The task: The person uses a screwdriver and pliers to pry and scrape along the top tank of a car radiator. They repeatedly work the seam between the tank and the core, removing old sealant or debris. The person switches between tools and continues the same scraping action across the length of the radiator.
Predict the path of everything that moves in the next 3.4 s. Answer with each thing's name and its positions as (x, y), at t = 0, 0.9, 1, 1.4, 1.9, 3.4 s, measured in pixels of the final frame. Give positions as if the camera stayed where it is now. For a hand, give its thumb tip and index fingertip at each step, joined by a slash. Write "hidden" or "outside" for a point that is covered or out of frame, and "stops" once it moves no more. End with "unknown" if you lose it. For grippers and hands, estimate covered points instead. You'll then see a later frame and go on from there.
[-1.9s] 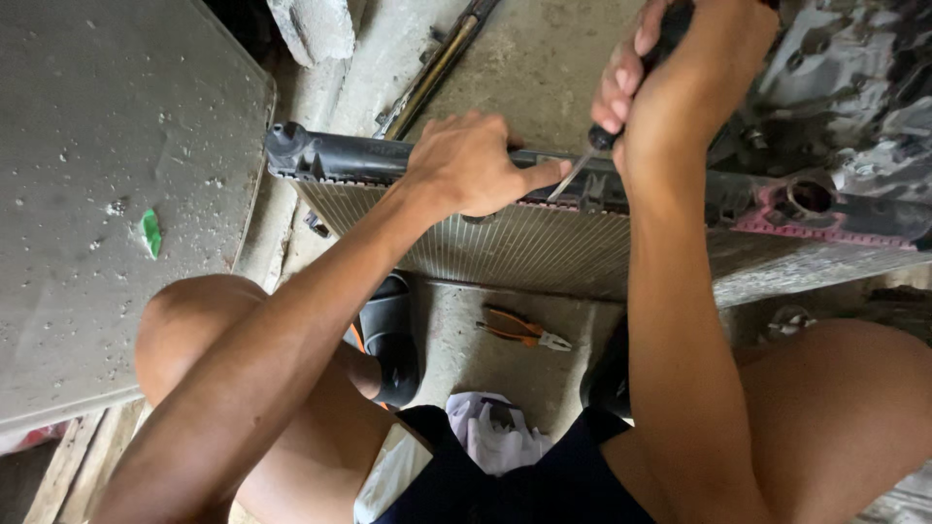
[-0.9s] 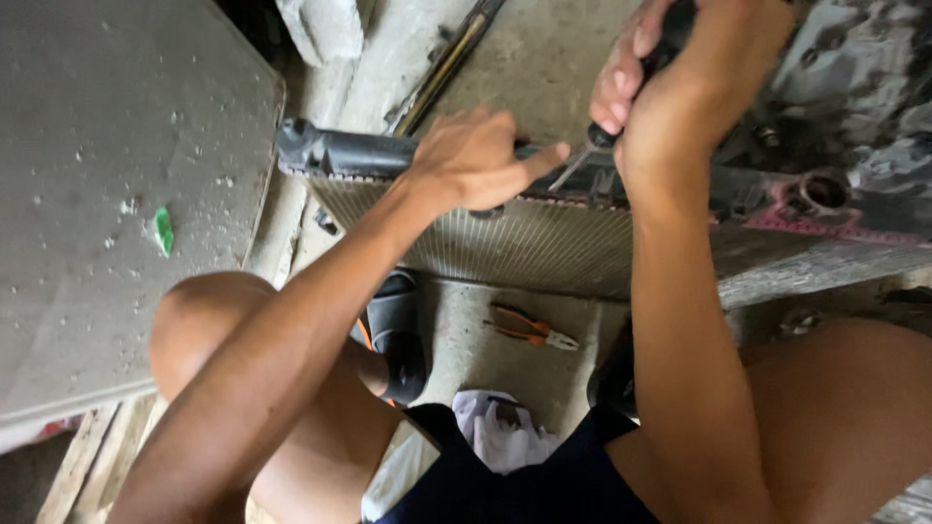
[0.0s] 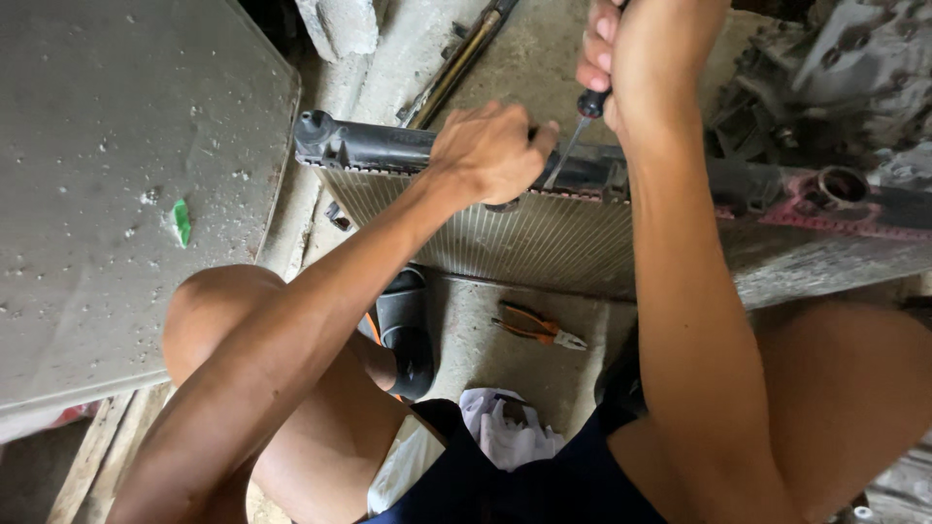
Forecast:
black-handled screwdriver: (594, 98) (590, 110) (588, 105) (614, 104) (557, 108) (578, 71)
left hand: (554, 124)/(508, 180) (562, 131)/(529, 163) (557, 128)/(519, 169) (545, 112)/(498, 168) (496, 139)/(420, 161) (517, 138)/(440, 160)
right hand: outside outside/(626, 23) outside/(621, 6) outside/(668, 39) outside/(597, 69) outside

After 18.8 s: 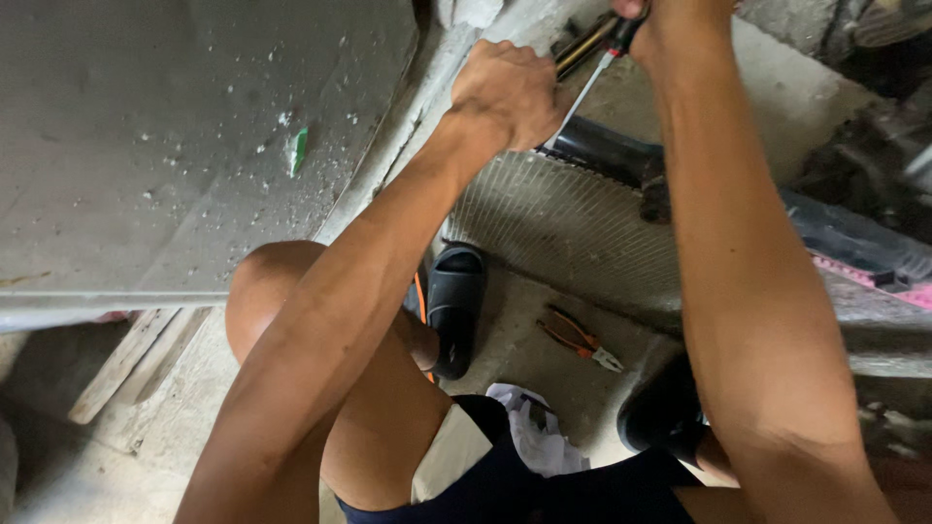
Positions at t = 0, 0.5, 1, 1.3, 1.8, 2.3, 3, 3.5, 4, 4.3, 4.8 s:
black-handled screwdriver: hidden hidden hidden (732, 59) (720, 302) (628, 352) (822, 270) (928, 225) (898, 248) (891, 243) (904, 277)
left hand: (568, 93)/(536, 94) (565, 96)/(538, 87) (552, 87)/(527, 87) (554, 88)/(519, 101) (594, 116)/(565, 116) (656, 145)/(581, 160) (686, 236)/(638, 204) (702, 237)/(669, 203) (748, 268)/(719, 213) (736, 267)/(700, 217) (744, 262)/(712, 205)

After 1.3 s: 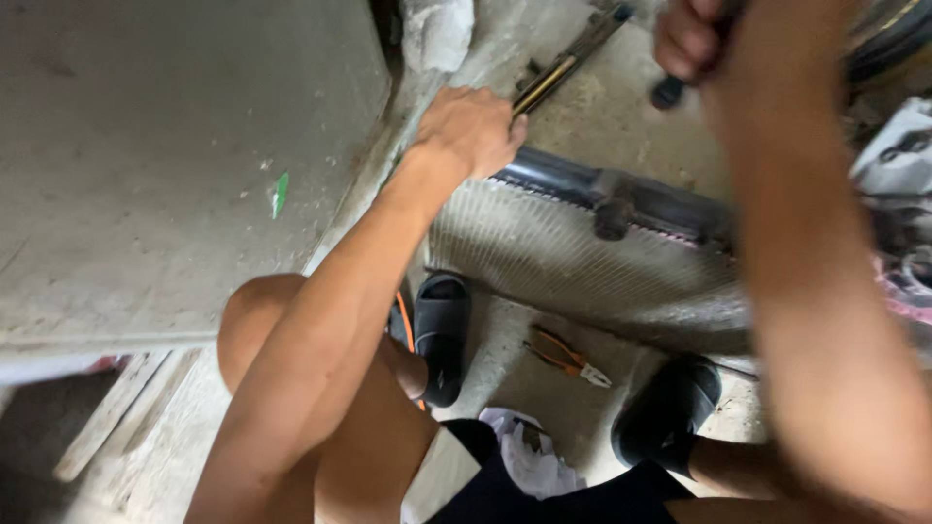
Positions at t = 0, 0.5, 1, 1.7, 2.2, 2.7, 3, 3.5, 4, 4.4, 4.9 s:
black-handled screwdriver: (671, 87) (699, 311) (617, 367) (779, 272) (866, 224) (843, 246) (837, 243) (851, 272) (799, 195) (789, 170) (782, 154)
left hand: (522, 121)/(491, 135) (559, 144)/(534, 145) (619, 167)/(553, 185) (657, 249)/(611, 222) (673, 249)/(640, 219) (718, 275)/(686, 226) (708, 276)/(670, 231) (714, 270)/(680, 218) (717, 250)/(681, 215) (717, 236)/(682, 203) (718, 226)/(668, 210)
right hand: outside (678, 325)/(699, 332) (642, 385)/(625, 375) (741, 233)/(726, 256) outside/(880, 209) outside/(838, 240) outside/(839, 244) outside/(838, 279) outside/(858, 148) outside/(850, 120) outside/(830, 100)

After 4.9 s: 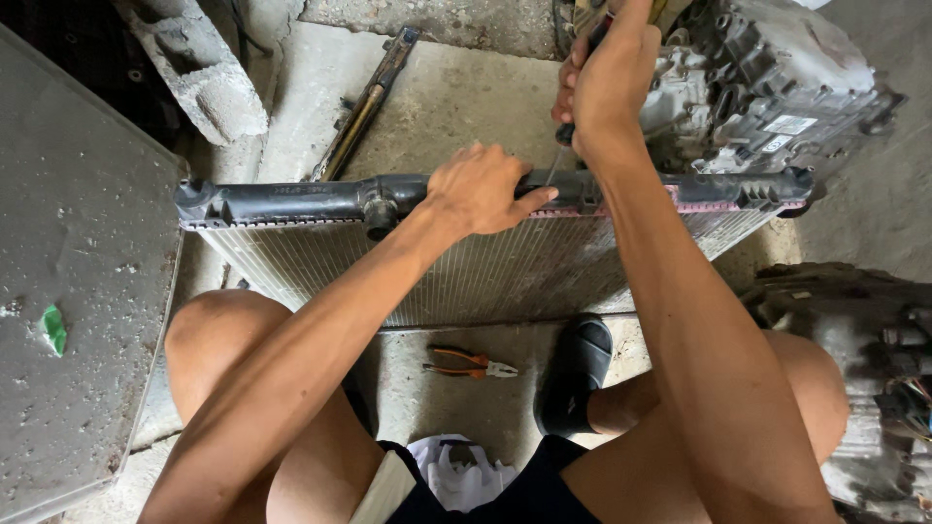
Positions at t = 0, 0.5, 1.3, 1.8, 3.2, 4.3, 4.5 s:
black-handled screwdriver: (571, 121) (569, 118) (611, 155) (603, 166) (589, 166) (581, 163) (576, 156)
left hand: (552, 198)/(511, 196) (555, 198)/(512, 191) (564, 222)/(523, 197) (558, 224)/(519, 199) stops
right hand: outside/(586, 65) outside/(587, 56) (673, 59)/(625, 123) (666, 70)/(620, 129) (651, 72)/(600, 143) (653, 39)/(604, 110) (634, 30)/(594, 96)

